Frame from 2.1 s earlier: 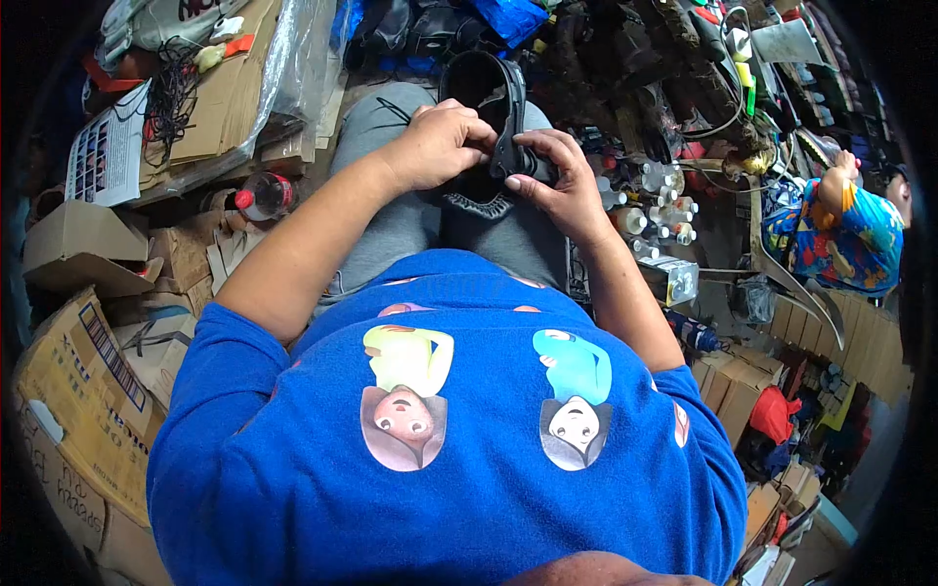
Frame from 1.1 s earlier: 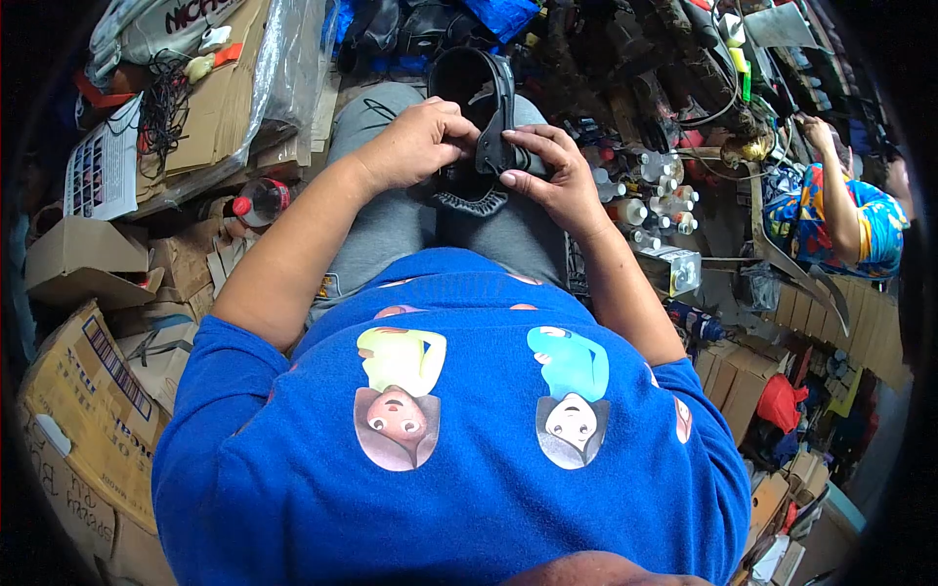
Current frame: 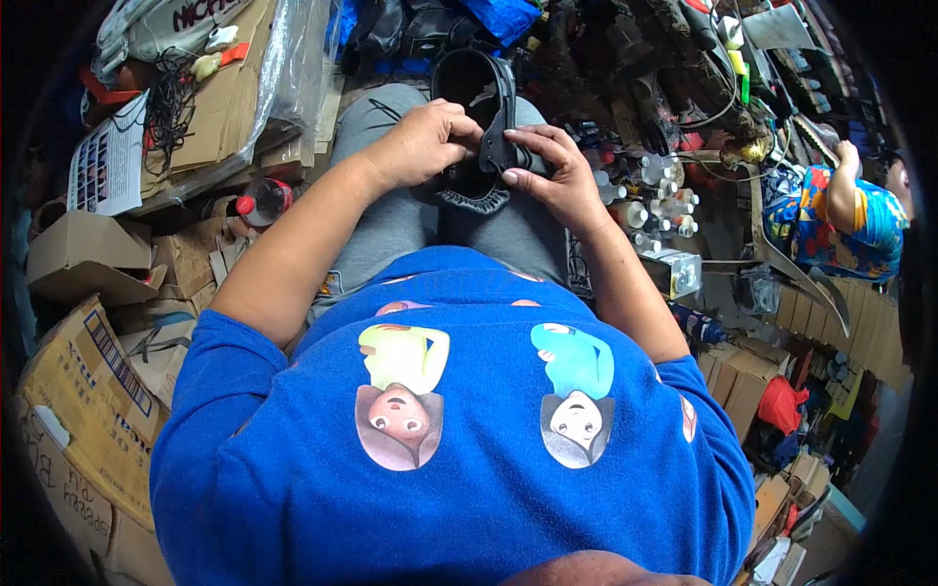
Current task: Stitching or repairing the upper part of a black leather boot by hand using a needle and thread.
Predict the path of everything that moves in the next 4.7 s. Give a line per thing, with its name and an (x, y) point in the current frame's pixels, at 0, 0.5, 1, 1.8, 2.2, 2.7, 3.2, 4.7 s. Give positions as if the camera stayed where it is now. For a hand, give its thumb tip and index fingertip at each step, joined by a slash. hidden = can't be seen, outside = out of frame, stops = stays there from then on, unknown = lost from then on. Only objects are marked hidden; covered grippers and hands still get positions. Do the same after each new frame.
left hand: (464, 154)/(478, 145) (477, 154)/(483, 148) (487, 155)/(494, 150) (480, 157)/(486, 150) (482, 161)/(487, 150) (471, 159)/(483, 152) stops
right hand: (506, 181)/(511, 137) (506, 156)/(520, 135) (534, 147)/(525, 132) (506, 176)/(517, 134) (503, 173)/(517, 134) (504, 176)/(512, 137) (502, 179)/(511, 142) (515, 177)/(508, 142)

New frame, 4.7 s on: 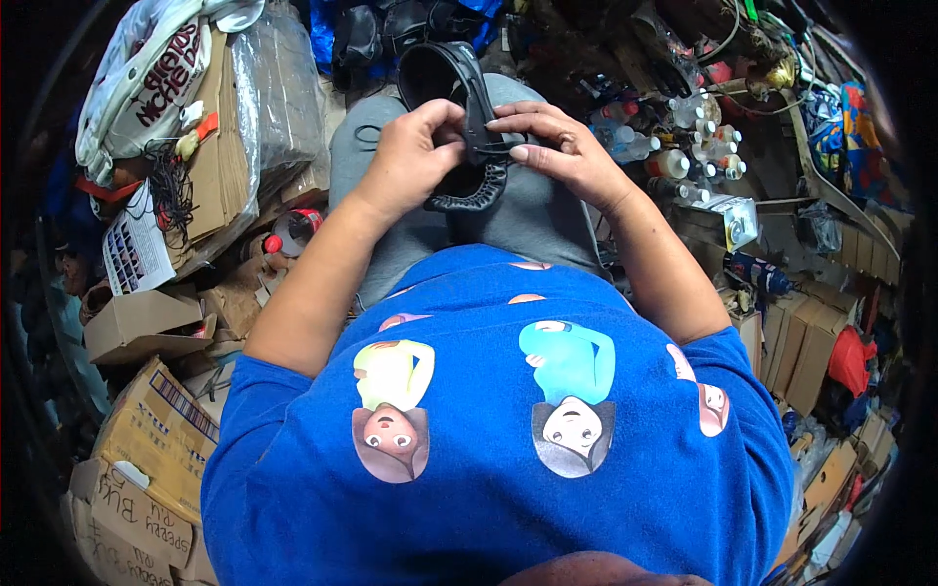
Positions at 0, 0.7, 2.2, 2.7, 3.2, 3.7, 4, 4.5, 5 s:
black leather boot: (460, 122) (465, 117) (460, 125) (494, 116) (503, 113) (496, 108) (468, 112) (463, 116) (459, 118)
metal sewing needle: hidden hidden hidden hidden hidden (534, 128) (490, 123) (415, 121) hidden
black sewing thread: (366, 138) (382, 115) (508, 150) hidden hidden hidden hidden (412, 142) (297, 146)
left hand: (460, 150)/(468, 127) (484, 149)/(468, 133) (468, 153)/(481, 130) (527, 123)/(536, 110) (535, 125)/(545, 114) (529, 123)/(540, 112) (496, 138)/(496, 126) (390, 131)/(392, 121) (114, 197)/(120, 182)
right hand: (510, 166)/(495, 130) (528, 119)/(523, 124) (533, 149)/(521, 148) (558, 143)/(555, 136) (568, 132)/(562, 133) (549, 135)/(552, 127) (520, 165)/(502, 80) (501, 157)/(470, 92) (504, 156)/(465, 93)

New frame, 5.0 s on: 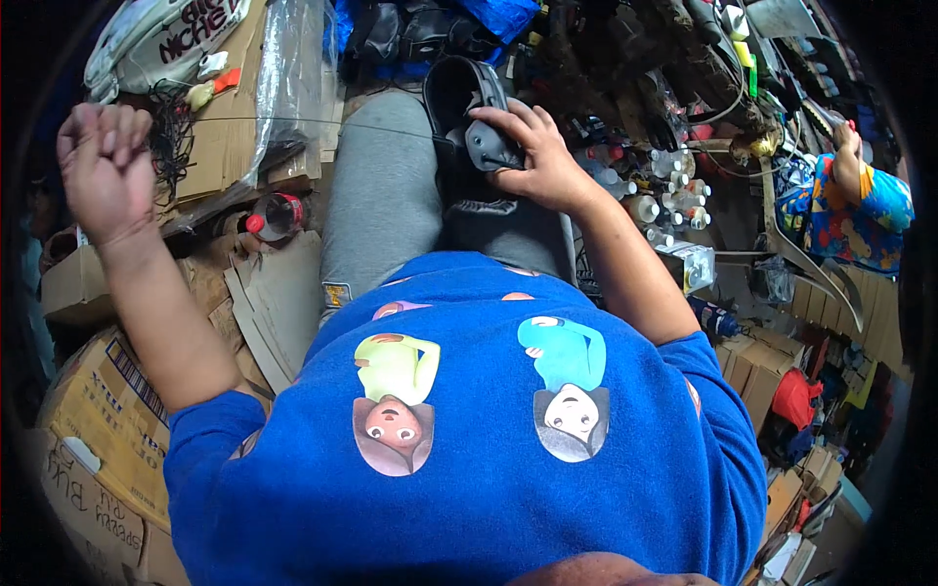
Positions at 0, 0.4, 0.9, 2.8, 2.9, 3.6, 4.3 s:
black leather boot: (473, 133) (472, 134) (473, 140) (481, 138) (479, 137) (477, 142) (466, 178)
black sewing thread: (330, 122) (364, 127) (557, 143) (374, 128) (372, 129) (366, 108) (522, 162)
left hand: (125, 119)/(137, 105) (499, 170)/(466, 115) (496, 149)/(482, 143) (494, 152)/(499, 141) (494, 154)/(498, 142) (165, 94)/(163, 88) (458, 131)/(450, 120)
right hand: (506, 177)/(485, 112) (545, 186)/(544, 152) (622, 107)/(616, 104) (519, 181)/(523, 155) (518, 181)/(528, 142) (516, 177)/(527, 125) (621, 112)/(609, 90)

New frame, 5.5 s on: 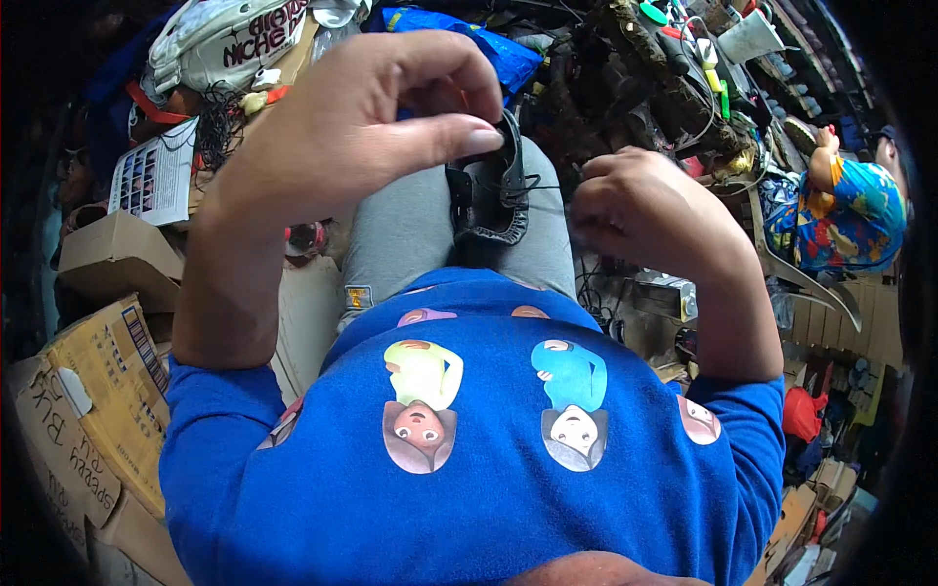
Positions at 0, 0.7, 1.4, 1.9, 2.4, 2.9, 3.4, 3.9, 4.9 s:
black leather boot: (488, 179) (488, 179) (497, 170) (508, 157) (495, 162) stops
metal sewing needle: hidden hidden (361, 157) (414, 150) (502, 144) (636, 153) hidden hidden hidden
black sewing thread: (539, 186) (543, 158) (453, 167) (435, 170) (506, 165) (640, 168) (520, 163) (453, 166) (511, 162)
left hand: (486, 148)/(491, 130) (341, 89)/(350, 84) (346, 151)/(323, 149) (305, 134)/(298, 131) unknown
right hand: (592, 229)/(587, 215) (592, 113)/(583, 109) (641, 215)/(657, 228) (659, 217)/(649, 225) (622, 107)/(574, 79) (704, 148)/(702, 184) (665, 95)/(615, 110) (634, 246)/(629, 236) (785, 64)/(741, 23)

